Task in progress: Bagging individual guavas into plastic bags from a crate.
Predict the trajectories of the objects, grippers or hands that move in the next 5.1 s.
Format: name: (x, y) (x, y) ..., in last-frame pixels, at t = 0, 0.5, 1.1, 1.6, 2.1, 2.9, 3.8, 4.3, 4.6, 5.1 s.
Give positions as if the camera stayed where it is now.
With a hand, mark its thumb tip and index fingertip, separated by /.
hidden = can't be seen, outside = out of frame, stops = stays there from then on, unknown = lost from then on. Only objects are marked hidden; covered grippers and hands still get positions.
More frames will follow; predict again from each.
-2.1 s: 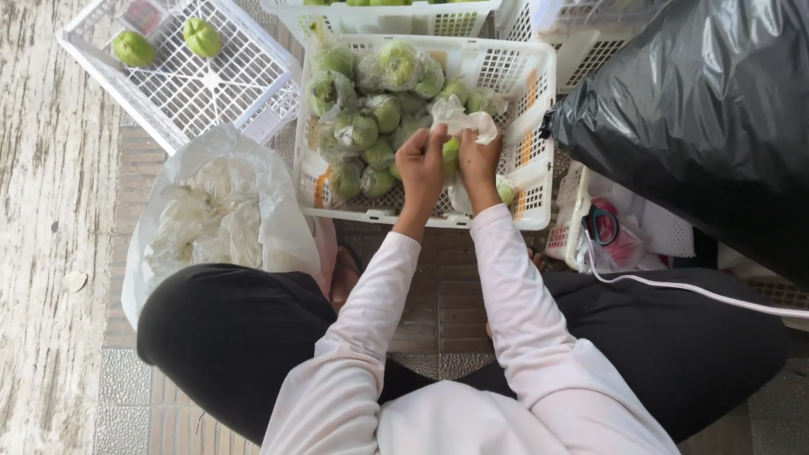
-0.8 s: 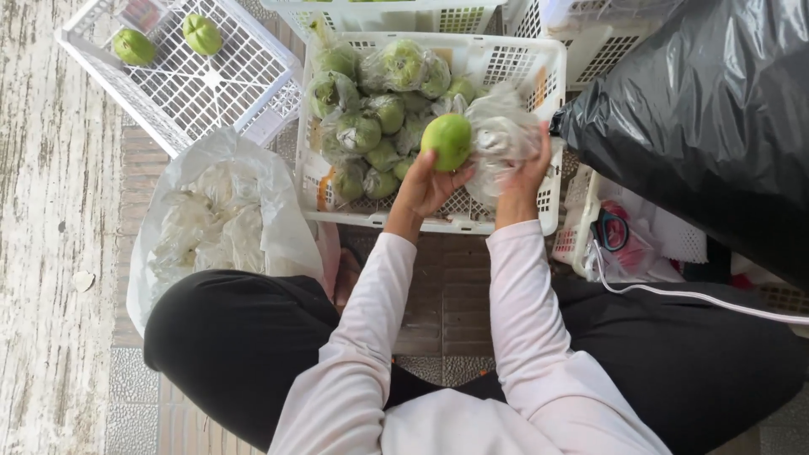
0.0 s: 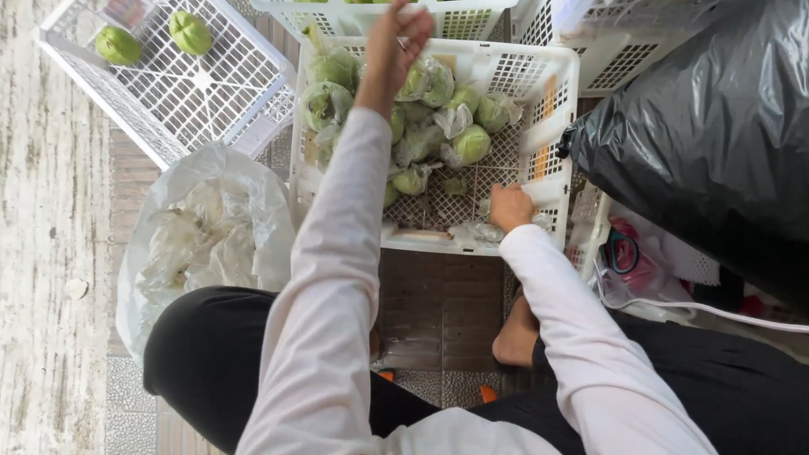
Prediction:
green guava: (470, 143) (436, 130) (455, 162) (461, 167) (463, 158) hidden hidden hidden hidden hidden
green guava: (463, 101) (463, 101) (463, 101) (463, 101) (463, 101) (463, 101) (477, 150) (442, 178) (438, 187) (445, 195)
bunch of clear plastic wrappers: (487, 231) (489, 197) (446, 225) (471, 205) (475, 203) (482, 203) (497, 203) (441, 239) (440, 225) (451, 247)
left hand: (396, 4)/(416, 8) (423, 126)/(427, 118) (450, 165)/(445, 158) (439, 157)/(442, 174) (441, 166)/(438, 159) unknown
right hand: (497, 211)/(500, 194) (511, 149)/(499, 142) (433, 185)/(438, 151) (498, 149)/(486, 148) (520, 146)/(509, 150) (496, 159)/(514, 135) (500, 131)/(489, 123) (436, 177)/(443, 164) (472, 161)/(480, 149) (463, 173)/(471, 171)

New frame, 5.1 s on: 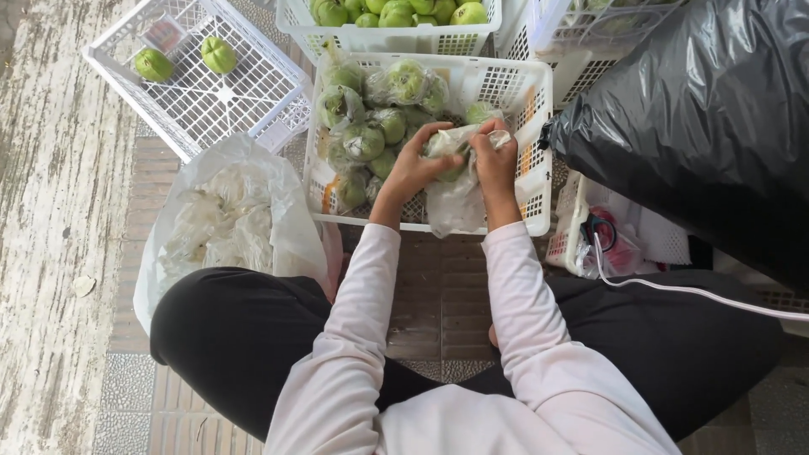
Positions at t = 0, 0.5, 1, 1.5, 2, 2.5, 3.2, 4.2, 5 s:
green guava: (449, 157) (448, 161) (466, 141) (389, 67) hidden hidden hidden hidden hidden
green guava: (480, 116) (480, 116) (480, 116) (480, 116) (484, 121) (467, 124) (446, 164) (451, 149) (454, 125)
bunch of clear plastic wrappers: (455, 202) (443, 224) (453, 202) (489, 208) (482, 183) (470, 200) (452, 211) (458, 220) (460, 201)
left hand: (462, 159)/(451, 121) (400, 152)/(400, 157) (474, 146)/(459, 127) (368, 49)/(385, 57) (429, 70)/(427, 51) (462, 118)/(458, 130) (422, 114)/(421, 134) (419, 122)/(425, 129) (457, 119)/(448, 124)
right hand: (465, 135)/(471, 134) (448, 172)/(452, 155) (500, 135)/(498, 132) (515, 169)/(508, 175) (494, 136)/(498, 129) (454, 146)/(471, 125) (474, 143)/(478, 146) (455, 146)/(453, 133) (474, 132)/(475, 131)

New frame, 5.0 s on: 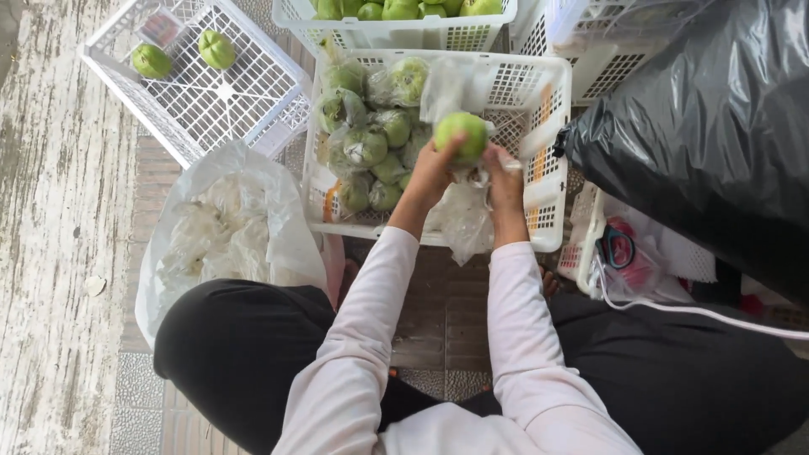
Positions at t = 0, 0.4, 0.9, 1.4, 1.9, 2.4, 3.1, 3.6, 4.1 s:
green guava: (460, 136) (389, 32) hidden hidden hidden hidden hidden hidden hidden
green guava: (474, 159) (474, 159) (472, 152) (486, 140) (465, 155) (443, 179) (442, 183) (462, 188) (467, 164)
bunch of clear plastic wrappers: (465, 215) (418, 153) (517, 184) (498, 207) (459, 227) (440, 240) (444, 244) (462, 229) (486, 212)
left hand: (463, 130)/(454, 133) (375, 31)/(403, 35) (482, 160)/(485, 131) (491, 153)/(469, 125) (446, 171)/(439, 169) (443, 169)/(437, 166) (441, 165)/(435, 173) (425, 156)/(439, 160) (482, 197)/(457, 173)
right hand: (481, 143)/(482, 139) (429, 89)/(436, 94) (536, 120)/(539, 136) (491, 155)/(503, 128) (471, 174)/(483, 148) (433, 180)/(433, 163) (446, 182)/(458, 178) (491, 165)/(487, 163) (529, 160)/(509, 155)

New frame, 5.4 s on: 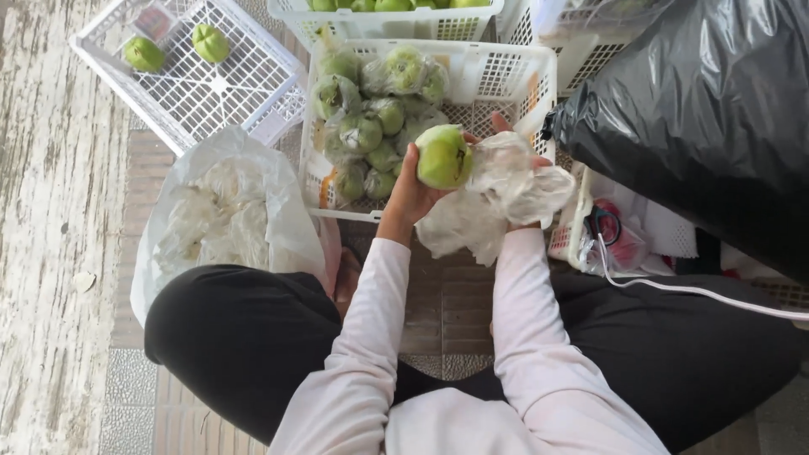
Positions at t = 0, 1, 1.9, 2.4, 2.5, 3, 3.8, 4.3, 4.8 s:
green guava: (403, 70) (403, 70) (407, 82) (469, 131) (472, 134) (436, 164) (425, 202) (442, 166) (444, 160)
bunch of clear plastic wrappers: (496, 196) (485, 177) (474, 193) (460, 198) (458, 201) (451, 208) (496, 203) (456, 211) (468, 206)
left hand: (407, 138)/(449, 145) (433, 137)/(433, 141) (429, 89)/(410, 50) (468, 144)/(459, 121) (466, 146)/(456, 121) (440, 127)/(435, 125) (426, 195)/(422, 186) (444, 143)/(446, 154) (386, 100)/(405, 111)
right hand: (543, 156)/(497, 113) (501, 144)/(493, 149) (509, 159)/(498, 159) (465, 142)/(484, 117) (456, 149)/(488, 120) (436, 169)/(444, 144) (527, 132)/(523, 148) (435, 176)/(441, 160) (482, 140)/(469, 147)

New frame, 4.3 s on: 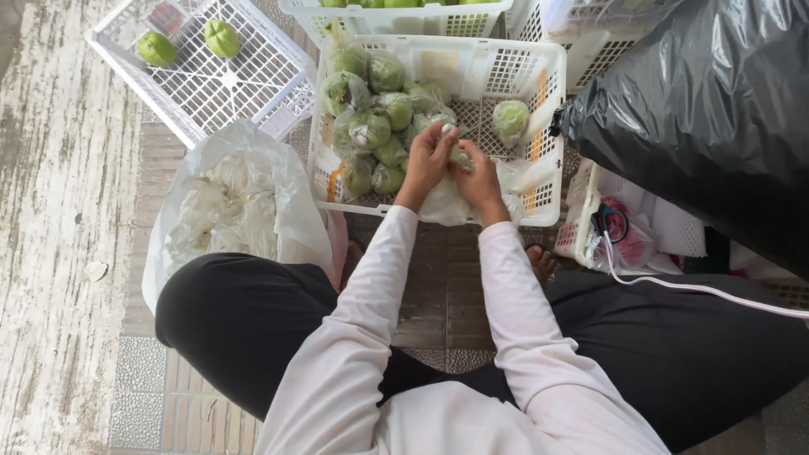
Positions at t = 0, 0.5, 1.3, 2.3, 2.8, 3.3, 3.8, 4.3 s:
green guava: (453, 154) (455, 149) (465, 123) (391, 3) hidden hidden hidden hidden
green guava: (509, 119) (509, 119) (509, 119) (509, 119) (511, 107) (434, 122) (433, 135) (447, 166)
bunch of clear plastic wrappers: (465, 200) (477, 196) (481, 186) (451, 205) (475, 198) (444, 189) (466, 182) (475, 200)
left hand: (456, 131)/(457, 142) (400, 88)/(418, 99) (489, 128)/(454, 114) outside/(414, 5) (514, 115)/(507, 103) (432, 108)/(433, 118) (421, 102)/(421, 101) (388, 96)/(403, 100)
right hand: (445, 164)/(451, 150) (493, 131)/(480, 137) (517, 120)/(512, 128) (471, 171)/(459, 178) (495, 153)/(494, 167) (452, 130)/(458, 115) (442, 135)/(449, 129) (495, 125)/(466, 104)

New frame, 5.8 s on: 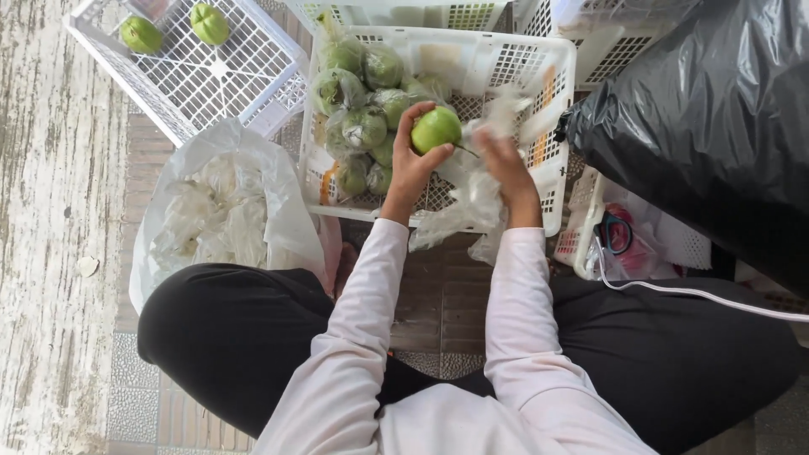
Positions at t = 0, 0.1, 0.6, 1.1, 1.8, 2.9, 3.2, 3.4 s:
green guava: (436, 131) (433, 133) (440, 122) (413, 3) hidden hidden hidden hidden
bunch of clear plastic wrappers: (471, 200) (466, 205) (478, 209) (481, 200) (353, 177) (272, 200) (259, 221) (273, 217)
left hand: (457, 149)/(432, 104) (459, 149)/(432, 101) (410, 104)/(428, 99) outside/(402, 2) (354, 139)/(358, 108) (290, 247)/(251, 174) (257, 242)/(260, 230) (288, 229)/(291, 239)
right hand: (483, 130)/(482, 130) (456, 142)/(458, 160) (489, 139)/(486, 150) (511, 140)/(502, 150) (408, 148)/(387, 142) (311, 162)/(306, 169) (298, 172)/(296, 169) (349, 121)/(353, 71)

